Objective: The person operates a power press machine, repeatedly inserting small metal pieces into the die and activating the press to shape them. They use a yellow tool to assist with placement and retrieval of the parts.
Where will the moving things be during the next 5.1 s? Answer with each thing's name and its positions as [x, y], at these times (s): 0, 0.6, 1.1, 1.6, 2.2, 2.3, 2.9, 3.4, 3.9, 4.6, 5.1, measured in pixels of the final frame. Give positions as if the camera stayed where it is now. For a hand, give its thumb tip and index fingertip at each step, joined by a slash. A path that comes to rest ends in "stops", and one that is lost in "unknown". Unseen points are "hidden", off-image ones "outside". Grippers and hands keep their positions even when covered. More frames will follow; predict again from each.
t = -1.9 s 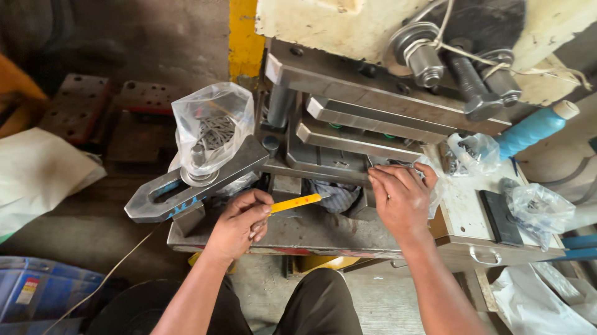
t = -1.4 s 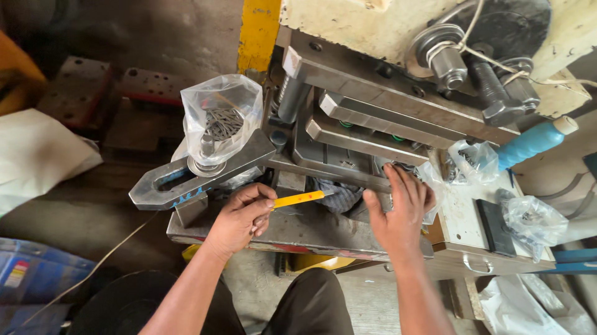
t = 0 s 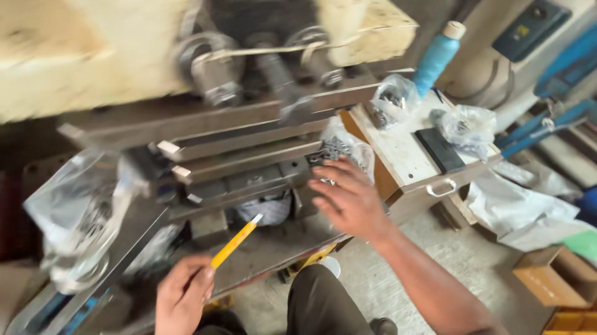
yellow utility knife: [233, 244] [229, 232] [225, 223] [211, 238] [194, 244] [193, 243] [195, 241] [214, 235] [218, 240] [218, 238] [222, 235]
bunch of thin metal strips: hidden hidden hidden hidden [417, 90] [416, 89] [417, 85] [366, 193] [310, 220] [298, 227] [298, 227]
left hand: [209, 274]/[211, 267] [196, 256]/[198, 252] [194, 242]/[195, 237] [175, 265]/[175, 251] [159, 264]/[171, 248] [157, 262]/[169, 246] [160, 262]/[170, 247] [179, 262]/[179, 255] [185, 263]/[183, 259] [183, 263]/[184, 259] [194, 255]/[191, 252]

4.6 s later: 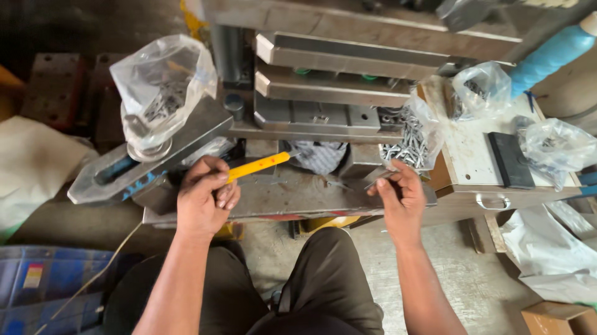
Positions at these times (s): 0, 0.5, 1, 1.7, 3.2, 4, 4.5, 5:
yellow utility knife: [257, 166] [262, 164] [258, 166] [253, 168] [247, 178] [245, 177] [245, 152] [259, 116]
left hand: [220, 177]/[221, 173] [231, 173]/[229, 170] [232, 174]/[231, 173] [231, 176]/[229, 174] [214, 182]/[213, 178] [212, 180]/[212, 176] [215, 173]/[214, 173] [241, 125]/[239, 123]
right hand: [379, 183]/[389, 168] [399, 179]/[404, 170] [314, 130]/[334, 88] [309, 116]/[323, 75] [354, 184]/[351, 181] [348, 186]/[347, 186] [357, 189]/[356, 190] [357, 198]/[359, 196]

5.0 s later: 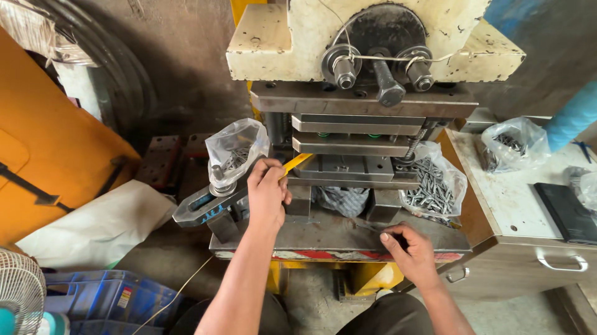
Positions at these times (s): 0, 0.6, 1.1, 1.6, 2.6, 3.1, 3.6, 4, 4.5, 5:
yellow utility knife: [295, 163] [305, 168] [308, 163] [304, 166] [304, 211] [297, 214] [301, 213] stops
left hand: [282, 170]/[281, 168] [290, 183]/[289, 183] [292, 169]/[289, 168] [291, 176]/[287, 175] [286, 217]/[284, 216] [286, 217]/[284, 216] [283, 220]/[281, 220] stops
right hand: [383, 236]/[386, 234] [382, 238]/[386, 236] [380, 237]/[384, 234] [379, 237]/[384, 234] [286, 169]/[288, 164] [273, 176]/[272, 162] [305, 175]/[318, 148] [310, 170]/[312, 167] [307, 178]/[309, 156] [319, 179]/[327, 137]

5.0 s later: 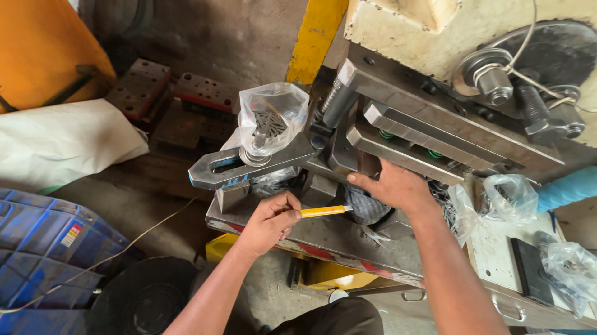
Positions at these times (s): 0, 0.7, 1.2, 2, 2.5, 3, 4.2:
yellow utility knife: [321, 211] [313, 201] [319, 188] [318, 201] [317, 202] [317, 202] [309, 194]
left hand: [298, 215]/[296, 215] [285, 207]/[282, 206] [308, 187]/[312, 184] [291, 207]/[288, 207] [290, 208]/[286, 209] [292, 207]/[289, 207] [306, 188]/[311, 190]
right hand: [349, 182]/[369, 141] [361, 187]/[375, 163] [330, 222]/[339, 211] [310, 249]/[324, 224] [305, 249]/[323, 224] [302, 247]/[315, 221] [317, 223]/[320, 221]

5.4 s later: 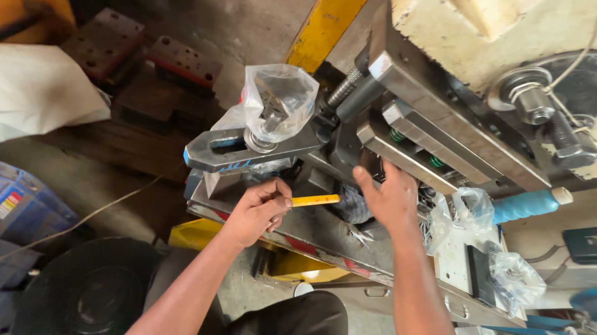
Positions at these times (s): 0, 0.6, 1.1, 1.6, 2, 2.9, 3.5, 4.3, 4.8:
yellow utility knife: [313, 200] [316, 201] [317, 201] [354, 157] [361, 157] [365, 149] [312, 185] [362, 158] [368, 160]
left hand: [290, 203]/[287, 205] [292, 205]/[290, 204] [293, 204]/[290, 204] [339, 164]/[338, 164] [348, 158]/[347, 160] [355, 149]/[353, 145] [287, 193]/[286, 196] [346, 157]/[346, 153] [354, 158]/[356, 156]
right hand: [355, 170]/[379, 146] [353, 167]/[375, 140] [360, 167]/[384, 144] [358, 179]/[385, 150] [359, 183]/[380, 150] [357, 172]/[382, 146] [357, 170]/[390, 142] [353, 180]/[376, 156] [354, 181]/[386, 150]

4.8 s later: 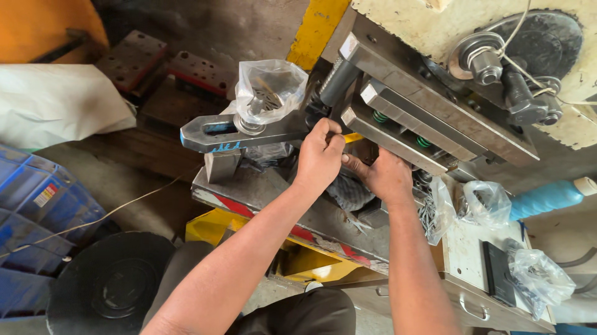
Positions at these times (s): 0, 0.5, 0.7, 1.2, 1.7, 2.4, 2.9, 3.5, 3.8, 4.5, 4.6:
yellow utility knife: [352, 138] [341, 141] [324, 147] [293, 178] [285, 178] [287, 177] [289, 176] [290, 176] [291, 177] [284, 183] [283, 184]
left hand: [338, 136]/[340, 135] [321, 136]/[321, 134] [302, 145]/[303, 143] [271, 171]/[271, 170] [266, 168]/[266, 167] [272, 169]/[273, 167] [272, 171]/[273, 170] [273, 171]/[273, 170] [273, 172]/[273, 170] [268, 169]/[267, 167] [267, 169]/[265, 167]
right hand: [341, 160]/[373, 131] [356, 161]/[366, 137] [357, 164]/[363, 138] [347, 166]/[349, 144] [338, 162]/[342, 150] [339, 143]/[354, 135] [334, 143]/[353, 125] [336, 160]/[364, 130] [330, 162]/[366, 130] [317, 189]/[342, 158] [308, 225]/[324, 206]

